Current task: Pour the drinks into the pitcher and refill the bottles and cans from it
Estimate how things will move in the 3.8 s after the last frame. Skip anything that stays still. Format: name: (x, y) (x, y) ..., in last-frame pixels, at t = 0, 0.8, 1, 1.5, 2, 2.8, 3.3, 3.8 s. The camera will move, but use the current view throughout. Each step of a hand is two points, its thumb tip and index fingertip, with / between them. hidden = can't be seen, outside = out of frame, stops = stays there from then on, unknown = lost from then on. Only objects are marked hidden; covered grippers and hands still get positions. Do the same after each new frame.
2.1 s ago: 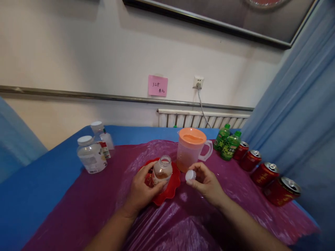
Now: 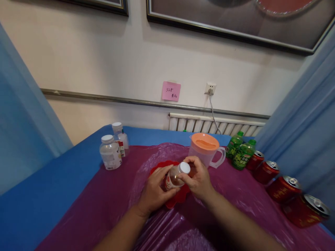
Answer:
clear plastic bottle with pale pink label: (175, 178) (175, 177) (174, 177) (175, 177) (174, 178) (174, 178) (194, 179) (254, 168)
white bottle cap: (184, 168) (182, 166) (182, 166) (181, 166) (182, 167) (180, 165) (205, 163) (264, 156)
left hand: (177, 187)/(175, 168) (176, 185)/(172, 166) (177, 186)/(173, 167) (176, 185)/(172, 166) (177, 187)/(173, 167) (176, 185)/(173, 167) (175, 186)/(167, 157) (169, 170)/(166, 160)
right hand: (178, 174)/(184, 164) (187, 172)/(185, 157) (183, 173)/(190, 156) (187, 172)/(185, 157) (184, 173)/(185, 161) (179, 174)/(186, 159) (193, 183)/(198, 164) (250, 160)/(263, 161)

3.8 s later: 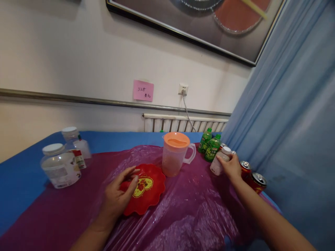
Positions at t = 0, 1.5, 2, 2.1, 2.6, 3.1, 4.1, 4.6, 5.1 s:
clear plastic bottle with white and yellow label: (61, 168) (61, 168) (55, 170) (57, 169) (125, 161) (139, 175) (145, 174) (136, 172) (138, 173)
white bottle cap: (53, 149) (53, 149) (53, 155) (54, 154) (128, 148) (159, 172) (168, 176) (180, 212) (179, 213)
left hand: (138, 178)/(135, 168) (12, 172)/(11, 168) (81, 171)/(56, 172) (80, 171)/(58, 175) (132, 168)/(120, 155) (139, 182)/(138, 166) (141, 183)/(140, 166) (140, 179)/(133, 166) (143, 181)/(136, 168)
right hand: (217, 155)/(227, 154) outside outside outside outside/(136, 249) (157, 176)/(160, 174) (169, 180)/(162, 169) (181, 221)/(179, 215) (191, 149)/(195, 146)

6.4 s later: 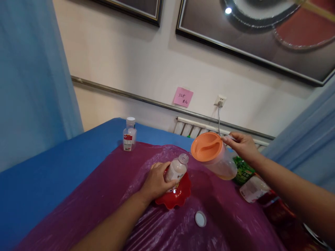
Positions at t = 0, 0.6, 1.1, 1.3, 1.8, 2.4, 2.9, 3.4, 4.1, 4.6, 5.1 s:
translucent pitcher with orange lid: (216, 156) (213, 152) (213, 151) (214, 151) (216, 150) stops
left hand: (176, 181)/(172, 164) (177, 183)/(175, 166) (177, 184)/(175, 165) (177, 184)/(175, 167) stops
right hand: (221, 138)/(232, 146) (215, 137)/(225, 142) (213, 138)/(227, 141) (213, 138)/(228, 141) (215, 135)/(230, 139) (216, 135)/(232, 139) stops

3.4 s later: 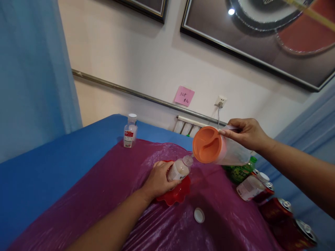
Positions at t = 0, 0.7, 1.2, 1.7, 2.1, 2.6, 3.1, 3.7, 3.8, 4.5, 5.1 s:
translucent pitcher with orange lid: (220, 147) (220, 148) (221, 147) (221, 148) (221, 148) (221, 148) (220, 149) (219, 152) (219, 152) (220, 161) (220, 166)
left hand: (178, 182)/(177, 165) (179, 182)/(177, 165) (179, 183)/(178, 166) (179, 183)/(178, 166) (179, 184)/(178, 167) (179, 184)/(178, 168) (179, 184)/(178, 169) (179, 184)/(178, 169) (179, 184)/(178, 169) (178, 179)/(176, 163) (179, 173)/(174, 159)
right hand: (219, 132)/(235, 136) (219, 132)/(235, 137) (219, 133)/(235, 137) (219, 133)/(235, 137) (218, 133)/(235, 137) (218, 133)/(235, 137) (218, 135)/(233, 139) (217, 137)/(229, 141) (216, 138)/(229, 141) unknown

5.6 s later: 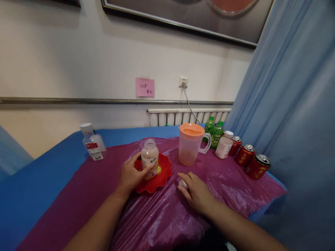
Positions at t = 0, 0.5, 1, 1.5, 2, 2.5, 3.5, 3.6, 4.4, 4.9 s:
clear plastic bottle with white and yellow label: (150, 159) (150, 162) (150, 162) (154, 159) (156, 157) (158, 157) (155, 158) stops
white bottle cap: (183, 185) (161, 140) (158, 151) (160, 148) (161, 147) (162, 148) (160, 149) stops
left hand: (153, 164)/(146, 154) (152, 170)/(148, 157) (154, 173)/(151, 158) (154, 171)/(151, 157) (155, 169)/(151, 156) (156, 170)/(152, 156) stops
right hand: (182, 186)/(178, 176) (158, 141)/(165, 140) (159, 155)/(157, 145) (160, 154)/(155, 143) (160, 153)/(158, 142) (156, 155)/(161, 146) (160, 156)/(163, 143) (158, 157)/(164, 143) (159, 157)/(163, 145) (161, 156)/(162, 149)

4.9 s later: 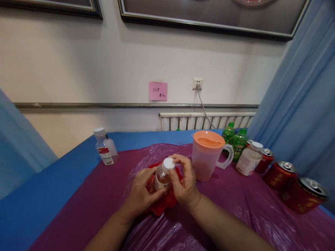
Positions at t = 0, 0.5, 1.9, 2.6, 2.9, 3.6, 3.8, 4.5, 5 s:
clear plastic bottle with white and yellow label: (163, 177) (161, 174) (266, 173) (265, 178) stops
white bottle cap: (169, 163) (162, 159) (277, 158) (277, 162) stops
clear water bottle with red label: (104, 148) (104, 148) (104, 148) (104, 148) (104, 148) (106, 154) (127, 149) (160, 172) (155, 169)
left hand: (165, 187)/(162, 170) (159, 182)/(155, 165) (150, 168)/(147, 157) (147, 172)/(147, 164) unknown
right hand: (172, 171)/(173, 162) (157, 183)/(163, 156) (258, 166)/(283, 165) (217, 203)/(220, 185) (118, 169)/(111, 157) (110, 144)/(111, 136) (136, 150)/(142, 141) (178, 180)/(179, 168) (181, 178)/(174, 166)

